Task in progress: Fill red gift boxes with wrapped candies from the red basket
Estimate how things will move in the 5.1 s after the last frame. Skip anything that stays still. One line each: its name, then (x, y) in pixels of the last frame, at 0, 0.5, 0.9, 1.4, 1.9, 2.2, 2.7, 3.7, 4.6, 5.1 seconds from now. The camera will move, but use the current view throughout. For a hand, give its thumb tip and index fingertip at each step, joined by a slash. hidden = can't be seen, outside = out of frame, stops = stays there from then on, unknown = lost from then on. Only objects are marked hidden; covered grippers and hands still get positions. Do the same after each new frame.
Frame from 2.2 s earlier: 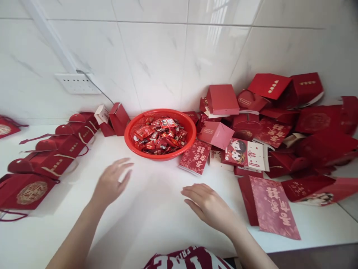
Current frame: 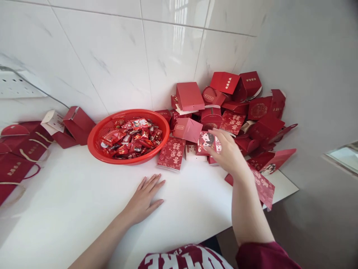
small red gift box with cord handles: (187, 130) (187, 122) (164, 171) (146, 184) (150, 186) (152, 189) (153, 190) (156, 197) (152, 187) (149, 186)
left hand: (162, 200)/(166, 182) (162, 202)/(166, 183) (133, 191)/(126, 178) (132, 200)/(133, 180) (129, 186)/(128, 191) (139, 187)/(128, 197) (139, 191)/(142, 189) (157, 223)/(151, 177) (154, 207)/(139, 168) (151, 204)/(144, 173)
right hand: (207, 145)/(208, 131) (188, 140)/(205, 109) (176, 161)/(166, 164) (169, 181)/(163, 173) (171, 175)/(174, 180) (162, 181)/(172, 187) (156, 191)/(156, 182) (160, 217)/(153, 175) (155, 209)/(161, 163) (157, 201)/(157, 166)

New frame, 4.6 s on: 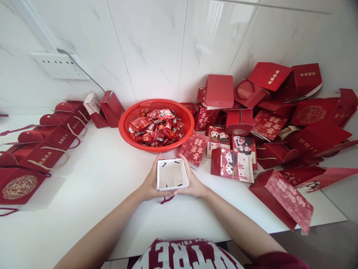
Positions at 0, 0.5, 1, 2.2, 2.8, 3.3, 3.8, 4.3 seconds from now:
red candy packet with yellow emblem: hidden hidden hidden hidden hidden (147, 128) (166, 133) hidden
left hand: (173, 194)/(161, 154) (171, 190)/(166, 160) (169, 188)/(166, 160) (167, 186)/(164, 157) (168, 187)/(164, 157) (167, 192)/(166, 161) stops
right hand: (174, 196)/(183, 153) (178, 189)/(180, 156) (165, 133)/(163, 138) (162, 129)/(160, 124) (147, 135)/(154, 134) (152, 130)/(153, 128) (167, 129)/(170, 129) (143, 129)/(137, 134)

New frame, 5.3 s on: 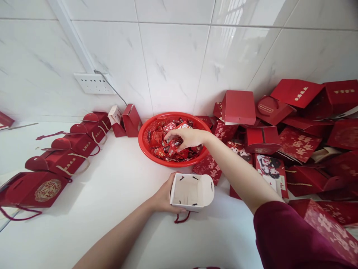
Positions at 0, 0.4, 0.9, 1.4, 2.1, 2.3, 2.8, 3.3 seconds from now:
red candy packet with black label: hidden hidden hidden hidden hidden hidden (152, 130) (188, 187)
left hand: (185, 216)/(185, 177) (186, 215)/(185, 176) (186, 206)/(180, 172) (186, 207)/(181, 173) (185, 212)/(182, 174) (185, 211)/(182, 174) (185, 210)/(181, 174) (188, 211)/(184, 174)
right hand: (179, 151)/(165, 141) (172, 145)/(172, 147) (182, 152)/(191, 158) (174, 140)/(171, 141) (155, 135)/(150, 131) (156, 144)/(149, 137) (155, 136)/(156, 134) (188, 185)/(186, 182)

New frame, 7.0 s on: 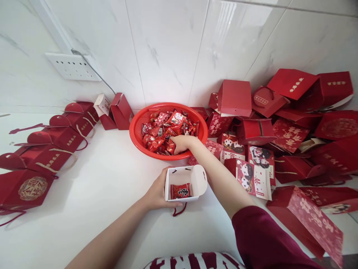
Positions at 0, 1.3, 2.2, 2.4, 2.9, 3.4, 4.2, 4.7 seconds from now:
red wrapped candy: hidden hidden (174, 143) (174, 143) (180, 179) (181, 180) stops
small red candy with gold lettering: hidden hidden hidden hidden hidden hidden (167, 140) (187, 159)
right hand: (175, 155)/(170, 145) (164, 146)/(169, 146) (169, 139)/(169, 126) (170, 141)/(169, 124) (183, 176)/(182, 179) unknown

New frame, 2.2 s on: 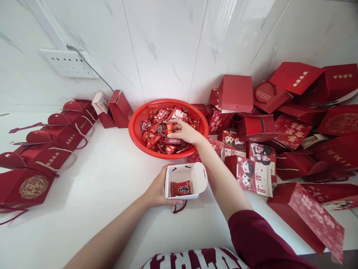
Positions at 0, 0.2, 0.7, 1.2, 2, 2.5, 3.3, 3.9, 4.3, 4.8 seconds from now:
small red gift box with cord handles: (182, 182) (183, 182) (181, 182) (181, 182) (182, 182) (183, 181) (183, 185) (187, 188) (189, 191) (194, 198)
red wrapped candy: (173, 140) (173, 141) (180, 177) (181, 178) (182, 180) (182, 180) hidden hidden hidden hidden
small red candy with gold lettering: hidden hidden hidden hidden (166, 138) (187, 157) (189, 186) stops
left hand: (182, 204)/(176, 166) (182, 204)/(177, 166) (183, 203)/(178, 167) (183, 203)/(178, 166) (182, 204)/(177, 166) (183, 204)/(178, 166) (174, 203)/(166, 157) (157, 168)/(170, 166) (171, 190)/(170, 168) (178, 204)/(179, 190)
right hand: (169, 136)/(169, 123) (169, 138)/(169, 121) (183, 174)/(182, 177) unknown

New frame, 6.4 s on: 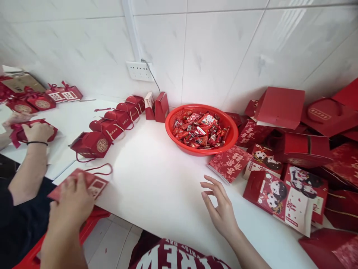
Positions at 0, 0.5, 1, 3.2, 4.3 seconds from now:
small red gift box with cord handles: (78, 188) (71, 168) (72, 159) hidden hidden
large red box with pink floral lid: (335, 250) (335, 250) (335, 250) outside outside
left hand: (95, 180)/(82, 171) (96, 158)/(66, 158) (101, 147)/(67, 146) unknown
right hand: (205, 194)/(201, 186) (205, 194)/(200, 187) (204, 194)/(199, 187) (336, 252)/outside outside

